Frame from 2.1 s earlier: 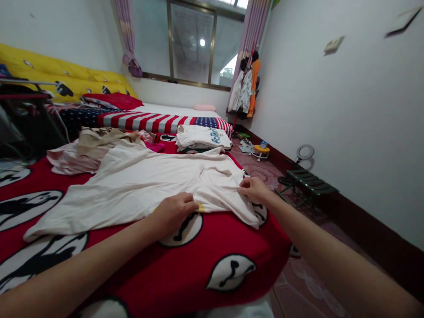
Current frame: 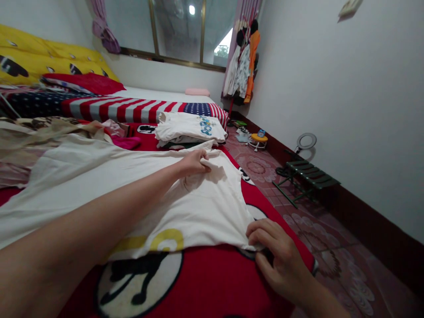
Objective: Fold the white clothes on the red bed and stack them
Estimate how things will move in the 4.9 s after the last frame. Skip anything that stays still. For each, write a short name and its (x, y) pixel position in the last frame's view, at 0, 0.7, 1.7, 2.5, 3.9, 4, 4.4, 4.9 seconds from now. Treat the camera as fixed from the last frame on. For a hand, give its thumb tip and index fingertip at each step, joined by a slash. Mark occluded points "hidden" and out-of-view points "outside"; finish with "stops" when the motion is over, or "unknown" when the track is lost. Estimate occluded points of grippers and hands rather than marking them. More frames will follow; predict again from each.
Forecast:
white T-shirt with yellow and pink print: (139, 193) (132, 196) (137, 201) (144, 201) (147, 198) (149, 196) (150, 201) (155, 202)
left hand: (209, 171)/(209, 163) (183, 177)/(190, 173) (175, 168)/(180, 163) (182, 196)/(180, 173) (91, 217)/(111, 195) (128, 198)/(139, 178) (177, 156)/(182, 146) (199, 144)/(199, 144)
right hand: (265, 254)/(255, 252) (231, 198)/(231, 199) (219, 165)/(219, 163) (202, 172)/(208, 162) (202, 173)/(207, 163) (202, 173)/(207, 163) (201, 173)/(206, 162) (209, 160)/(211, 156)

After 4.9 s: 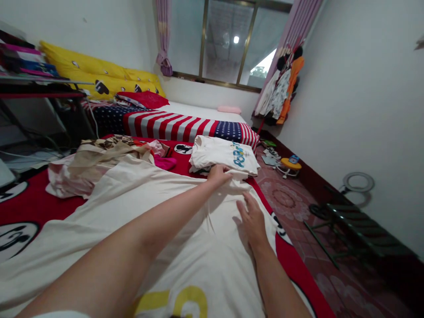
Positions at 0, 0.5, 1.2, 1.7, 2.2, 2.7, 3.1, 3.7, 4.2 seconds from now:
white T-shirt with yellow and pink print: (179, 231) (168, 249) (169, 247) (172, 242) (167, 243) (158, 269) (169, 263) (175, 254) (177, 250)
left hand: (231, 176)/(230, 175) (174, 226)/(188, 224) (135, 174)/(140, 176) (129, 180)/(146, 173) (134, 180)/(133, 184) (66, 181)/(83, 178) (30, 255)/(60, 248) (134, 219)/(146, 204) (139, 220)/(147, 200)
right hand: (241, 201)/(242, 193) (293, 201)/(274, 199) (269, 196)/(257, 199) (256, 204)/(257, 199) (252, 261)/(250, 245) (280, 234)/(274, 233) (251, 303)/(245, 273) (237, 242)/(231, 233) (214, 245)/(213, 215)

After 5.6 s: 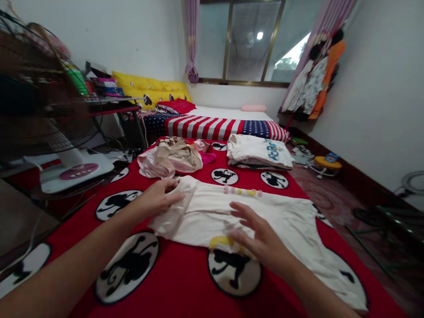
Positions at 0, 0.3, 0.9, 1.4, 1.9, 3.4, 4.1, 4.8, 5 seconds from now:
white T-shirt with yellow and pink print: (238, 216) (269, 232) (284, 231) (286, 234) (280, 232) (246, 204) (248, 206) (249, 206) (245, 204)
left hand: (188, 197)/(182, 197) (229, 191)/(229, 187) (245, 235)/(247, 222) (240, 247)/(245, 253) (235, 208)/(237, 209) (202, 179)/(206, 179) (215, 195)/(218, 194) (224, 216)/(219, 215) (219, 201)/(215, 204)
right hand: (231, 231)/(231, 203) (237, 202)/(233, 188) (321, 226)/(320, 218) (331, 236)/(332, 229) (285, 244)/(283, 234) unknown

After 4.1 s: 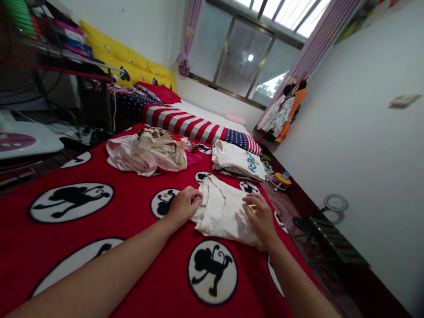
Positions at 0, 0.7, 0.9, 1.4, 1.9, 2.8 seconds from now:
left hand: (200, 199)/(202, 198) (207, 221)/(201, 220) (205, 205)/(200, 208) (201, 196)/(200, 193) (209, 223)/(209, 199) (200, 195)/(200, 200)
right hand: (246, 205)/(243, 201) (217, 186)/(219, 187) (222, 176)/(223, 177) (214, 182)/(212, 178) (254, 202)/(258, 195) unknown

